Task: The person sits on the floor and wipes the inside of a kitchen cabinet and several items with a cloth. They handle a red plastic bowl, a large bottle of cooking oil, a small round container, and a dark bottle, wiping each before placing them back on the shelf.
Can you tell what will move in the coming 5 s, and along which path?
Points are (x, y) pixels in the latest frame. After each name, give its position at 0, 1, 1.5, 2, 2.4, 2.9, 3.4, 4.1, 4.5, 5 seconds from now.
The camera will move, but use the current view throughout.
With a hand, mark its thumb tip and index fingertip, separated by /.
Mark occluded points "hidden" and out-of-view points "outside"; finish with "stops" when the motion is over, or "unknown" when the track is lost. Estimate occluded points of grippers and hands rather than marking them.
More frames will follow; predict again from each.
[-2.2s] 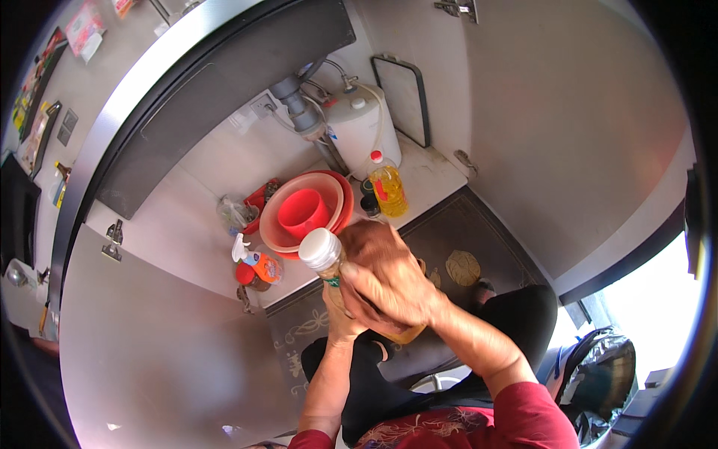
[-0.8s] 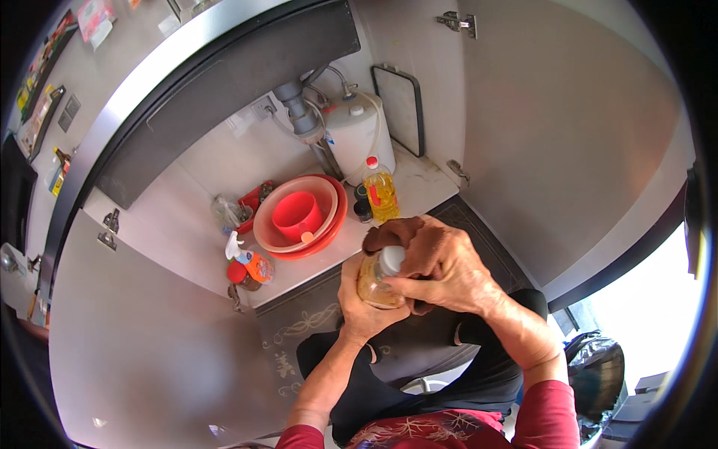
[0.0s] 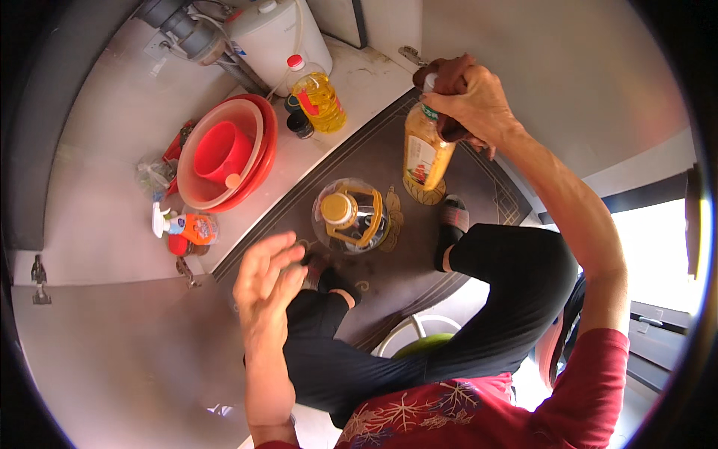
small amber bottle with white cap: (427, 144) (338, 44) (340, 47) (335, 41) stops
brown cloth: (453, 95) (343, 26) (352, 43) (403, 174) (378, 243) (415, 138) (410, 27) (386, 15) (418, 25) (442, 101)
large dark oil jug with gold cap: (351, 217) (351, 217) (351, 217) (351, 217) (348, 215) (385, 166) (382, 51) (368, 49) (373, 55) (373, 55)
yellow oil bottle with red cap: (316, 97) (316, 97) (316, 97) (316, 97) (316, 97) (316, 97) (316, 97) (316, 97) (318, 99) (323, 84)
left hand: (296, 268)/(283, 237) (259, 250)/(265, 244) (264, 247)/(271, 240) (329, 273)/(311, 249) (309, 241)/(321, 253) (355, 186)/(393, 169) (373, 65)/(375, 66) (370, 71)/(357, 75) (325, 98)/(310, 101) (329, 76)/(319, 77)
right hand: (427, 100)/(441, 96) (333, 22)/(342, 18) (337, 30)/(347, 24) (387, 180)/(397, 173) (362, 223)/(360, 221) (397, 117)/(394, 122) outside outside outside/(408, 7) (434, 85)/(431, 89)

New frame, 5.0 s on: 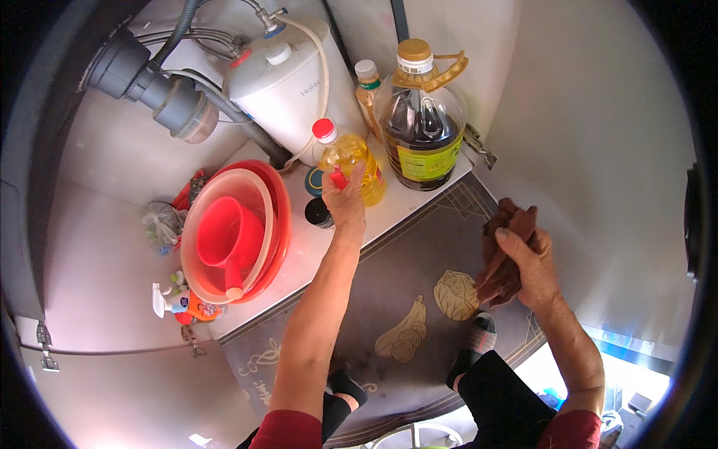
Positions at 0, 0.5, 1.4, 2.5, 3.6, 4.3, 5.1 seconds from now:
brown cloth: (505, 254) (492, 326) hidden hidden hidden hidden outside
glossy grey cabinet door: (146, 404) (146, 404) (144, 446) (170, 335) (88, 352) (74, 388) (74, 388)
left hand: (359, 164)/(346, 159) (319, 292)/(293, 270) unknown
right hand: (502, 234)/(494, 223) (494, 320)/(481, 293) unknown

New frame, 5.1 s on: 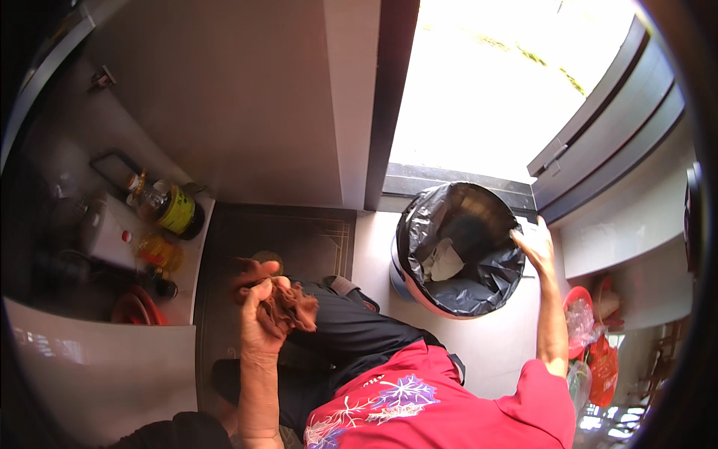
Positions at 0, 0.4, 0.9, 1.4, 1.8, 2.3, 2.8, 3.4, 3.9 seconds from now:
brown cloth: (280, 301) (267, 356) (248, 428) (219, 432) (179, 347) (171, 285) (184, 328) outside outside
trash bin with black liner: (460, 249) (455, 240) (325, 227) (241, 220) (246, 211) stops
left hand: (260, 282)/(267, 265) (241, 340)/(236, 331) (234, 420)/(224, 409) (215, 410)/(208, 406) (187, 329)/(184, 330) (187, 271)/(185, 275) (203, 305)/(197, 312) (331, 448)/outside outside
right hand: (503, 235)/(519, 215) (510, 265)/(508, 263) (412, 223)/(408, 217) (290, 213)/(298, 209) (303, 258)/(295, 217) (335, 289)/(317, 278) (362, 301)/(349, 293) (389, 299)/(372, 285) (422, 271)/(401, 262)

